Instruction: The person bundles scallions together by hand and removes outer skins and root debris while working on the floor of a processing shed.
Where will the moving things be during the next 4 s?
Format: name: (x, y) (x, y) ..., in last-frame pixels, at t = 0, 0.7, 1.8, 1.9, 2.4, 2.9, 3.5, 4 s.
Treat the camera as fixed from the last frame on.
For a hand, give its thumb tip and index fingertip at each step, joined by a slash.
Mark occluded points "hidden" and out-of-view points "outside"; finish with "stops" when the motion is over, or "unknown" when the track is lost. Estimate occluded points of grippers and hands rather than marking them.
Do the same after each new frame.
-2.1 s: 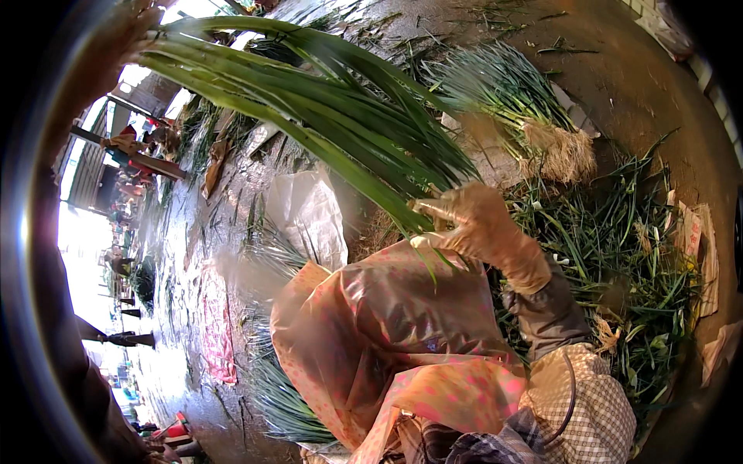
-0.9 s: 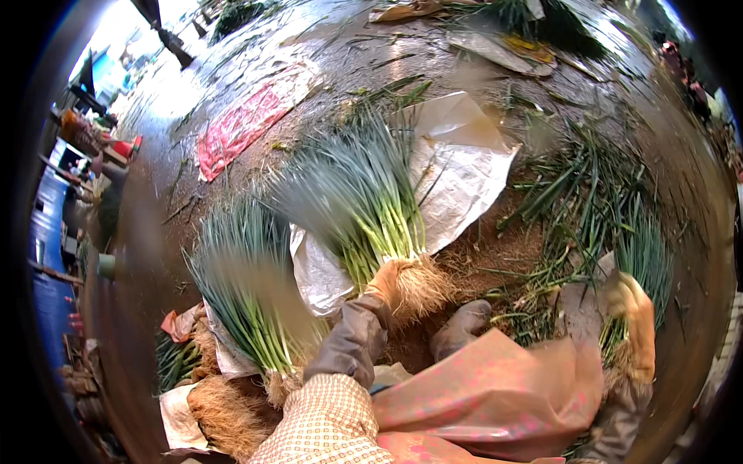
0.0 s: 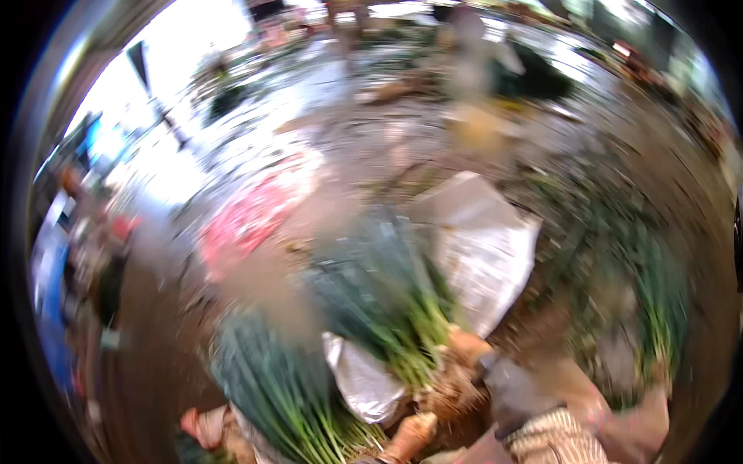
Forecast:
large bundle of untrimmed scallions: (659, 313) (659, 313) (632, 298) (632, 295) (632, 299) (636, 286) stops
handful of scallions with roots: hidden hidden hidden hidden (588, 279) (581, 285) (584, 292) (577, 295)
left hand: (431, 426)/(429, 426) (621, 342)/(621, 335) (614, 320)/(613, 318) (618, 324)/(617, 323) (587, 312)/(588, 316) (563, 355)/(567, 350) (567, 356)/(568, 339) (559, 336)/(567, 340)
right hand: (440, 348)/(443, 345) (674, 362)/(679, 371) (612, 360)/(613, 349) (625, 353)/(630, 344) (650, 345)/(655, 339) (611, 345)/(609, 341) (583, 320)/(587, 319) (597, 335)/(585, 338)

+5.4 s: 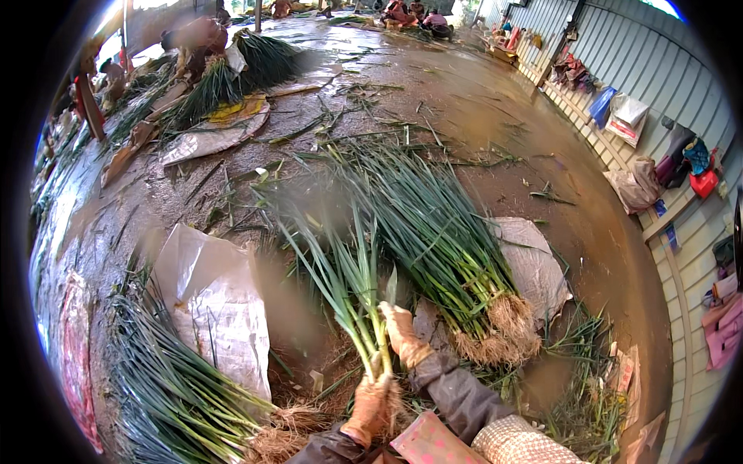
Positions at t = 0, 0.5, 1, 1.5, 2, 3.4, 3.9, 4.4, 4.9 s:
handful of scallions with roots: (358, 304) (335, 300) (337, 302) (348, 318) (336, 317) (315, 331) (336, 322) (348, 317) (354, 323)
left hand: (384, 377)/(376, 358) (340, 363)/(342, 347) (348, 358)/(347, 343) (372, 384)/(370, 369) (348, 374)/(355, 373) (357, 404)/(368, 396) (379, 381)/(382, 360) (393, 387)/(391, 388) (412, 391)/(411, 388)
right hand: (381, 308)/(374, 316) (361, 394)/(356, 390) (401, 422)/(395, 424) (361, 333)/(360, 338) (439, 375)/(428, 383) (389, 356)/(415, 328) outside/(526, 462) (462, 327)/(476, 324) (408, 360)/(406, 357)

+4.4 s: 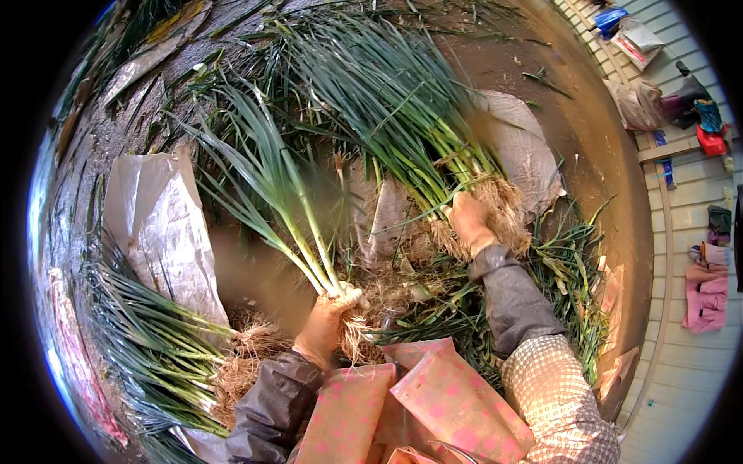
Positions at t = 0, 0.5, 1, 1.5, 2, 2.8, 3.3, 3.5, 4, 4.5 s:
handful of scallions with roots: (284, 209) (294, 215) (292, 220) (301, 221) (266, 228) (296, 212) (307, 224) (314, 220) (301, 223) (288, 218)
left hand: (349, 295)/(347, 296) (373, 299)/(372, 294) (358, 295)/(353, 289) (366, 298)/(366, 292) (328, 310)/(337, 283) (360, 284)/(361, 271) (376, 302)/(380, 295) (381, 296)/(384, 292) (363, 294)/(365, 291) (347, 301)/(343, 301)
right hand: (436, 210)/(453, 207) (367, 256)/(365, 251) (368, 272)/(367, 250) (371, 304)/(362, 279) (393, 249)/(409, 231) (339, 287)/(347, 271) (383, 243)/(385, 248) (382, 233)/(387, 232) (432, 324)/(434, 309) (373, 385)/(357, 375)

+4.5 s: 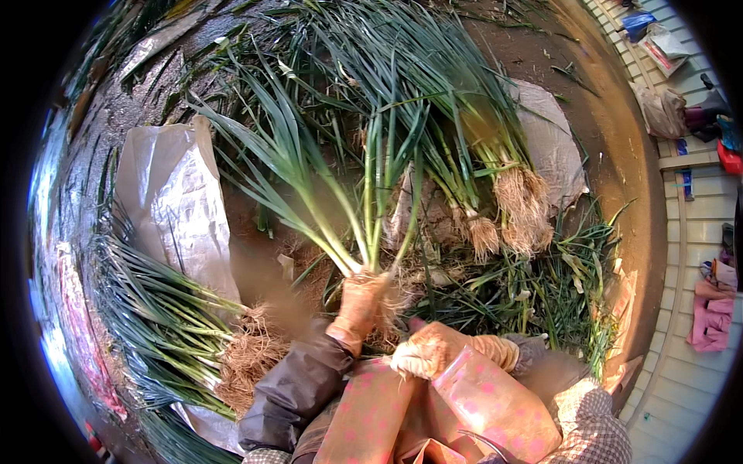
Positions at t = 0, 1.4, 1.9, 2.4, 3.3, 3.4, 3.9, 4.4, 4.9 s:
handful of scallions with roots: (337, 188) (348, 188) (365, 196) (340, 185) (346, 188) (341, 195) (343, 205) (306, 179) (337, 184)
left hand: (388, 278)/(384, 278) (417, 270)/(419, 261) (423, 284)/(423, 275) (388, 255)/(391, 250) (389, 270)/(389, 264) (394, 291)/(396, 288) (395, 346)/(401, 331) (357, 271)/(359, 235) (384, 274)/(383, 254)
right hand: (406, 367)/(391, 354) (461, 304)/(457, 312) (426, 185)/(429, 203) (470, 295)/(466, 298) (424, 338)/(414, 313) (418, 290)/(409, 272) (354, 44)/(351, 36) (505, 347)/(510, 335) (454, 213)/(448, 211)

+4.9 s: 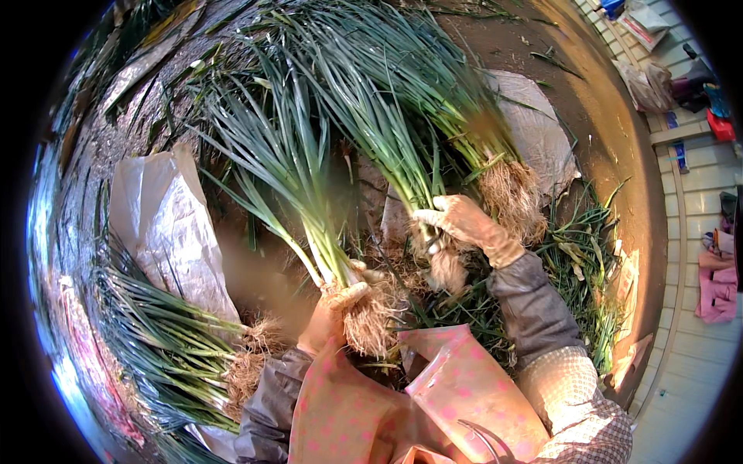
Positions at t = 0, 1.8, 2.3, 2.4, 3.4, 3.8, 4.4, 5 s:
handful of scallions with roots: (308, 203) (327, 216) (326, 216) (322, 218) (314, 216) (329, 222) (311, 233) (318, 211)
thin scallion sprig: hidden (438, 221) (407, 246) (390, 254) (413, 286) (473, 264) (614, 300) (583, 335)
left hand: (365, 288)/(362, 267) (391, 298)/(386, 287) (380, 299)/(374, 289) (379, 300)/(373, 288) (374, 299)/(368, 285) (377, 311)/(379, 299) (355, 323)/(356, 318) (377, 285)/(373, 276)
right hand: (430, 217)/(425, 216) (447, 238)/(457, 229) (384, 280)/(393, 283) (384, 280)/(392, 283) (395, 315)/(389, 311) (390, 307)/(394, 302) (539, 351)/(550, 342) (393, 261)/(386, 273)

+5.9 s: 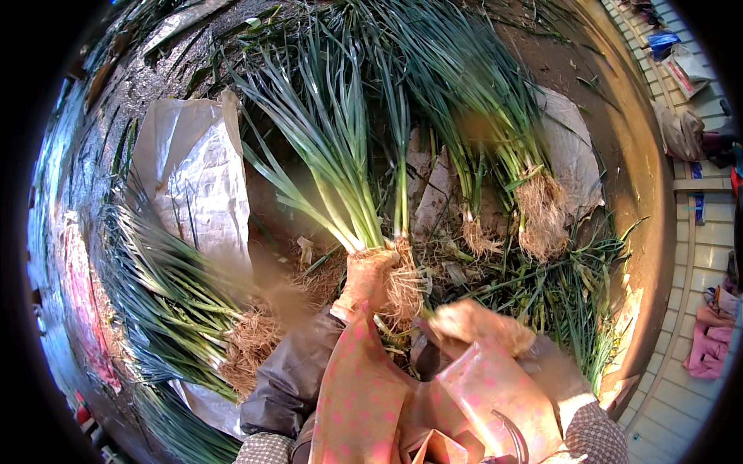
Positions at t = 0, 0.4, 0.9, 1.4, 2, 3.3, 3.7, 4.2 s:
handful of scallions with roots: (346, 180) (368, 193) (360, 195) (333, 187) (369, 194) (362, 193) (364, 193) (380, 179)
left hand: (395, 253)/(390, 245) (419, 288)/(414, 274) (413, 282)/(409, 268) (387, 262)/(386, 251) (408, 288)/(411, 269) (415, 277)/(415, 252) (401, 277)/(413, 266) (424, 261)/(426, 245)
right hand: (441, 334)/(434, 326) (427, 235)/(405, 239) (429, 189)/(420, 190) (471, 236)/(455, 234) (473, 193)/(487, 196) (450, 243)/(448, 239) (497, 270)/(503, 266) (437, 212)/(448, 214)

